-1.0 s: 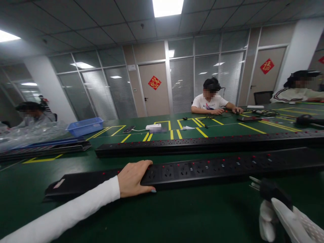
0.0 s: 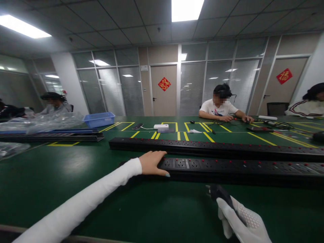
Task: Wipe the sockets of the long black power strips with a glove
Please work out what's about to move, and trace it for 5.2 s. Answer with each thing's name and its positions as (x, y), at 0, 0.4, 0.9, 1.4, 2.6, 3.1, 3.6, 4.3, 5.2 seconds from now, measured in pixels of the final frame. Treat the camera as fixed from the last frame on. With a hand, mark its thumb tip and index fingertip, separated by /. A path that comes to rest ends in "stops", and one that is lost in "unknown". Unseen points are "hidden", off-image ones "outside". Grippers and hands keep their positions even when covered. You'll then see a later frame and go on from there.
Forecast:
long black power strip: (233, 169) (231, 168) (248, 186) (243, 191) (238, 193) (238, 190) (236, 194) (239, 195) (236, 190)
black plug with cord: (223, 187) (216, 182) (201, 187) (199, 190) (192, 197) (192, 191) (193, 194) (191, 196) (192, 190)
left hand: (171, 175)/(169, 154) (172, 177)/(164, 160) (194, 194)/(184, 168) (191, 202)/(182, 171) (183, 198)/(190, 174) (184, 194)/(187, 173) (184, 197)/(187, 176) (187, 201)/(187, 176) (187, 202)/(186, 176)

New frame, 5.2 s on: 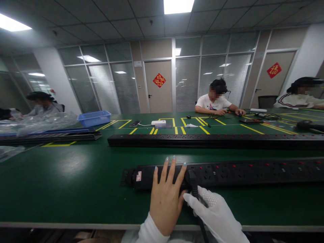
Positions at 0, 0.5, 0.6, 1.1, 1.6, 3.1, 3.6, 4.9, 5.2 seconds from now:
black plug with cord: (191, 177) (192, 178) (192, 177) (191, 179) (192, 178) (191, 179) (191, 179) (210, 180) (210, 177)
right hand: (186, 193)/(190, 202) (190, 187)/(190, 196) (190, 187)/(190, 196) (190, 189)/(189, 187) (189, 188)/(189, 188) (189, 188)/(189, 187) (190, 187)/(196, 203) (213, 178)/(211, 199) (215, 179)/(218, 199)

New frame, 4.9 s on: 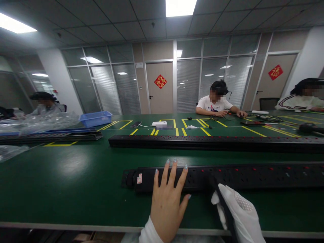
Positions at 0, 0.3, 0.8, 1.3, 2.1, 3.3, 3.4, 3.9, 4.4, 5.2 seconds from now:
long black power strip: (232, 178) (232, 177) (232, 177) (228, 177) (222, 179) stops
black plug with cord: (212, 182) (211, 178) (209, 178) (202, 179) (190, 179) stops
left hand: (191, 191)/(187, 167) (190, 191)/(187, 167) (190, 191)/(188, 167) (186, 188)/(182, 165) (180, 190)/(185, 167) (174, 193)/(184, 168) (175, 193)/(183, 168) (175, 195)/(183, 168) (179, 192)/(184, 168) (179, 191)/(184, 168)
right hand: (215, 180)/(213, 201) (217, 181)/(220, 202) (210, 181)/(211, 203) (204, 187)/(197, 204) (191, 189)/(186, 190) (188, 191)/(185, 189) (189, 191)/(185, 189) (187, 189)/(188, 187) unknown

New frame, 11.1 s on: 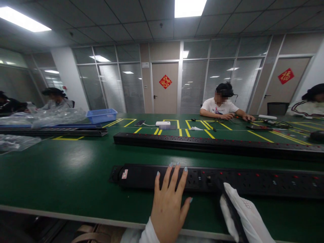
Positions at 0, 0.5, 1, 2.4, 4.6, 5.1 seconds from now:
long black power strip: (225, 182) (224, 182) (225, 182) (224, 181) (217, 183) (218, 183)

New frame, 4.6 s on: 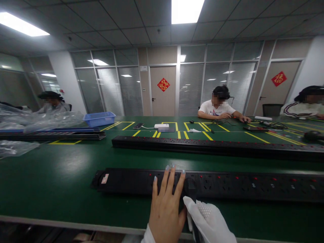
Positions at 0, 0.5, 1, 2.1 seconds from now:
left hand: (174, 198)/(184, 173) (174, 198)/(185, 173) (177, 196)/(185, 172) (184, 197)/(185, 173)

